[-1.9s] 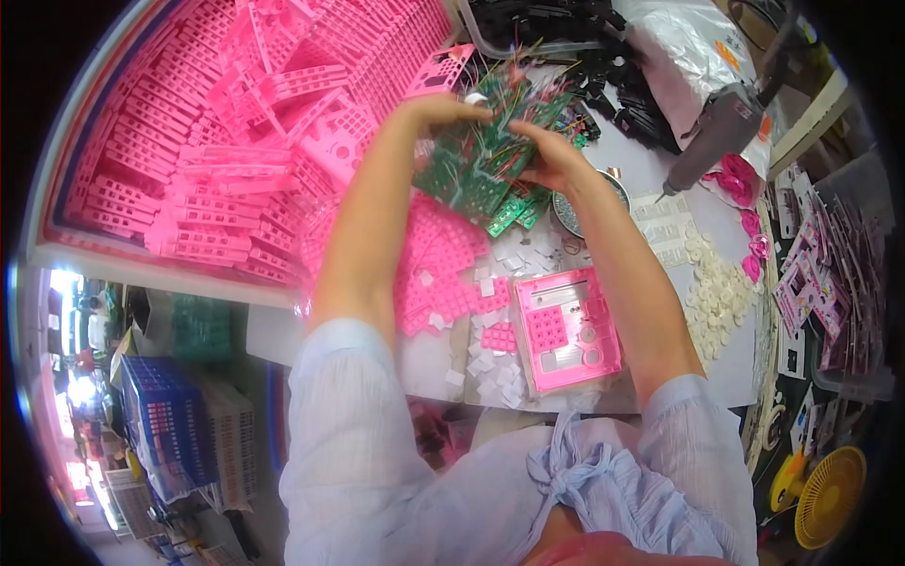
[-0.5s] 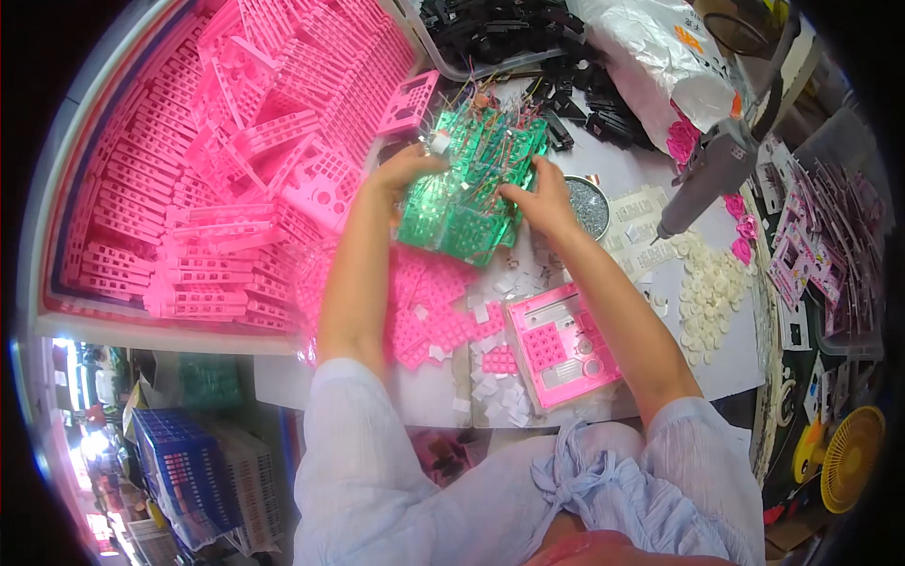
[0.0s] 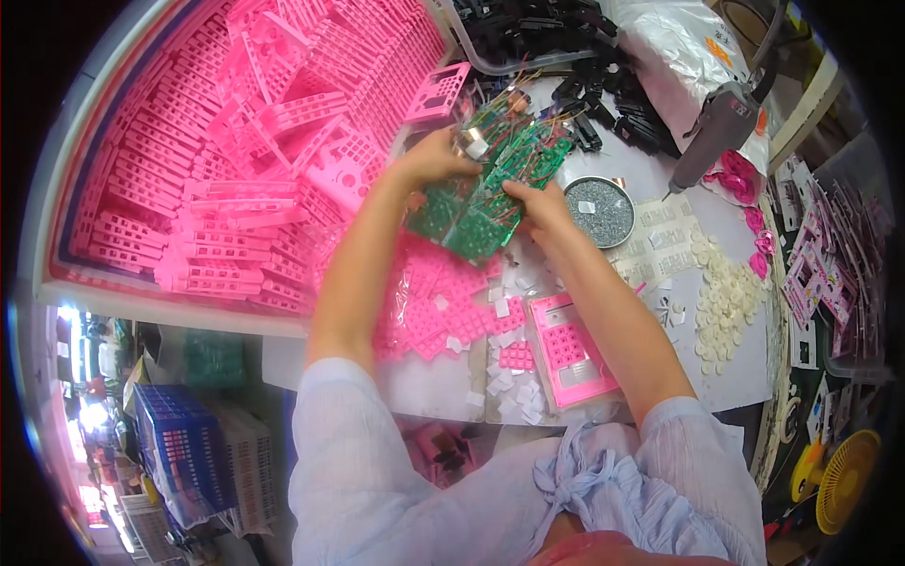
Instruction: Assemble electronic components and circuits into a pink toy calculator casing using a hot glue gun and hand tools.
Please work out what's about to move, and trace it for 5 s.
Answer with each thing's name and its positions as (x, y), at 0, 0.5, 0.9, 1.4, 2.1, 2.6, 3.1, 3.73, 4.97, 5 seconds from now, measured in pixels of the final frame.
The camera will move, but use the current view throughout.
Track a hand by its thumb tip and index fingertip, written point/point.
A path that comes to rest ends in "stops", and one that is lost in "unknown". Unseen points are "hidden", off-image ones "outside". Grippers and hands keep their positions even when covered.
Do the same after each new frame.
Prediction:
stack of green circuit boards: (488, 184) (482, 157) (482, 161) stops
brown-backed circuit board with wires: hidden hidden hidden hidden hidden (478, 215) (572, 340) (540, 344) (615, 406) (612, 402)
left hand: (480, 169)/(481, 139) (470, 133)/(473, 111) (442, 174)/(416, 170) (436, 186)/(407, 186) (409, 166)/(393, 160) (446, 235)/(434, 222) (506, 376)/(499, 354) (523, 361)/(542, 337) (591, 434)/(601, 414) (590, 433)/(599, 412)
right hand: (505, 180)/(513, 171) (484, 171)/(485, 167) (544, 238)/(534, 237) (583, 295)/(570, 286) (644, 316)/(629, 305) (582, 279)/(554, 295) (597, 322)/(583, 328) (622, 363)/(605, 346) (628, 418)/(602, 380) (626, 404)/(601, 371)

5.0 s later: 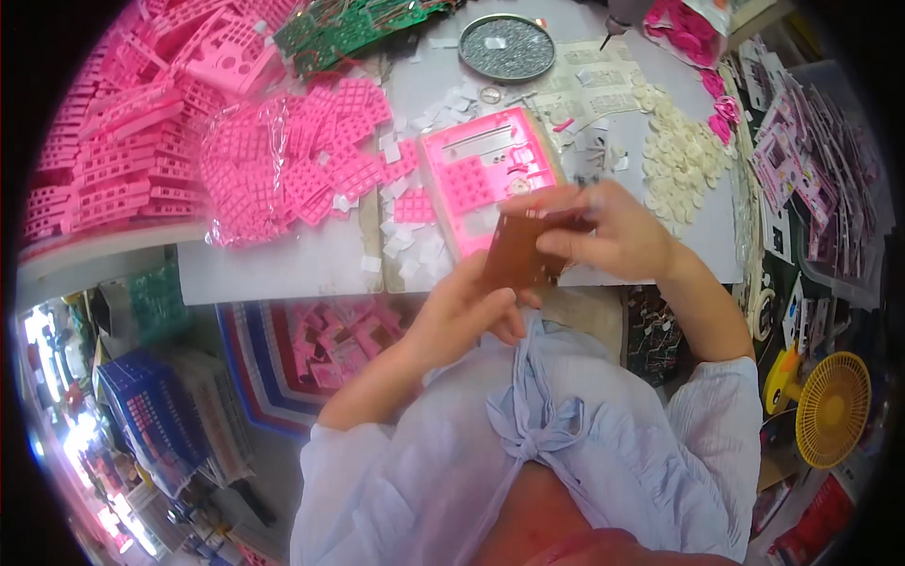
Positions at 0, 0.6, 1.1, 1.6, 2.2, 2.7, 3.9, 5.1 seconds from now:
brown-backed circuit board with wires: (530, 250) (481, 181) (475, 183) (468, 182) (466, 190) (464, 185) (470, 182) (447, 173)
gray electric screwdriver: (624, 11) (624, 11) (624, 11) (624, 11) (624, 11) (624, 11) (624, 11) (479, 80)
left hand: (507, 296)/(520, 270) (493, 328)/(487, 268) (457, 264)/(447, 221) (494, 262)/(478, 204) (470, 172)/(462, 153) (500, 50)/(494, 51) (478, 209)/(472, 202) (472, 216)/(466, 218)
right hand: (546, 248)/(505, 204) (490, 170)/(460, 157) (485, 173)/(470, 148) (500, 226)/(483, 184) (493, 235)/(475, 184) (488, 230)/(474, 188) (631, 35)/(615, 4) (575, 131)/(507, 77)

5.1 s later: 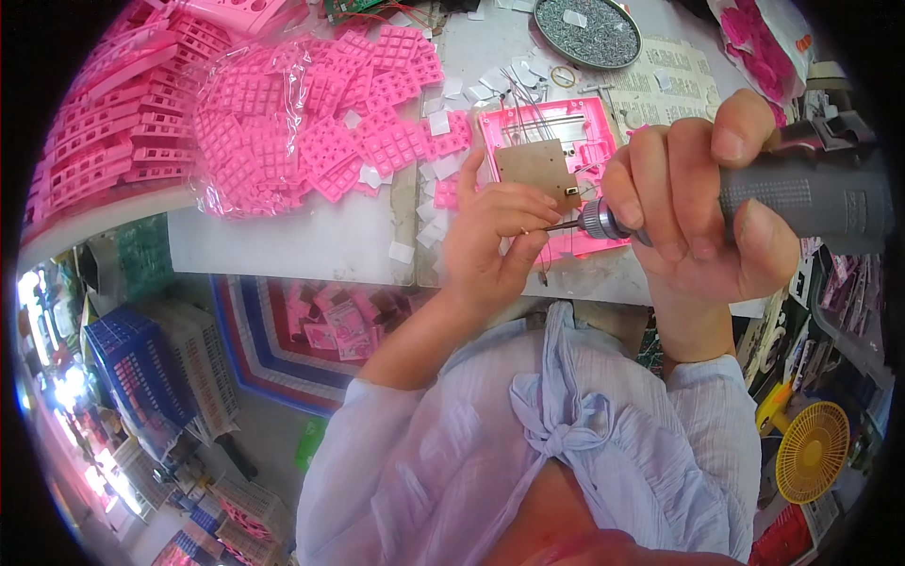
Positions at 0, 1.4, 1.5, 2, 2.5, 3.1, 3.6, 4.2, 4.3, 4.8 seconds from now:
gray electric screwdriver: (771, 198) (701, 112) (696, 109) (723, 133) (748, 191) (706, 186) (682, 211) (723, 201) (718, 197) (698, 184)
left hand: (548, 228)/(541, 229) (531, 213)/(532, 208) (532, 213)/(532, 208) (540, 202)/(539, 199) (567, 202)/(555, 193) (566, 23)/(562, 20) (577, 32)/(576, 33) (529, 217)/(527, 210) (525, 214)/(523, 212) (519, 211)/(512, 205)
right hand: (758, 237)/(730, 147) (612, 124)/(598, 83) (603, 121)/(595, 93) (627, 138)/(612, 92) (675, 197)/(653, 138) (604, 197)/(595, 154) (552, 215)/(569, 189) (614, 226)/(589, 163) (598, 220)/(577, 160) (566, 209)/(543, 155)

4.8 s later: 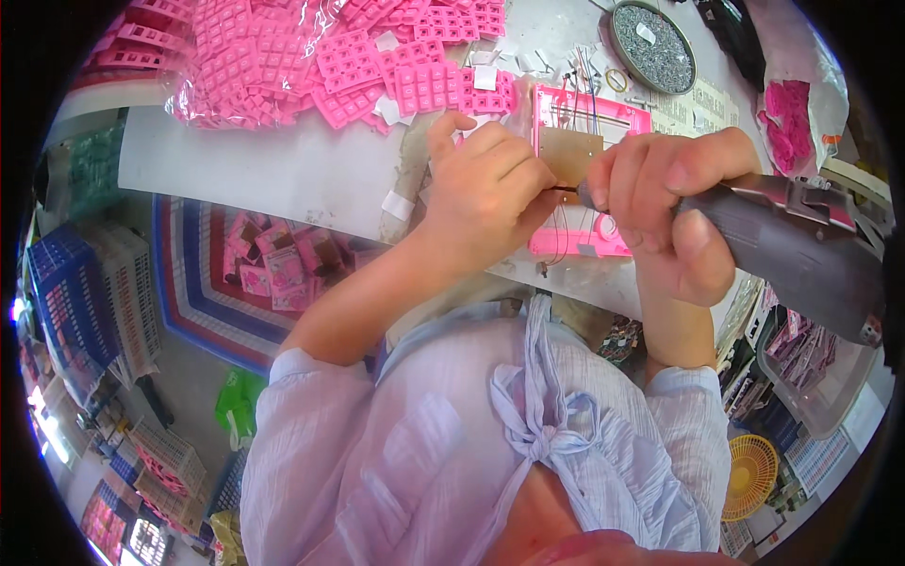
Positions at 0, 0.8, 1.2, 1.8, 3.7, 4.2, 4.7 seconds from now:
gray electric screwdriver: (764, 243) (736, 145) (732, 120) (797, 143) stops
left hand: (543, 195)/(545, 187) (530, 276)/(509, 252) (538, 210)/(531, 159) (533, 262)/(521, 250) (560, 210)/(567, 195) stops
right hand: (700, 234)/(688, 173) (621, 127)/(619, 109) (633, 109)/(633, 82) (603, 242)/(588, 232) (601, 209)/(604, 203) (601, 210)/(602, 204) (595, 210)/(606, 193)

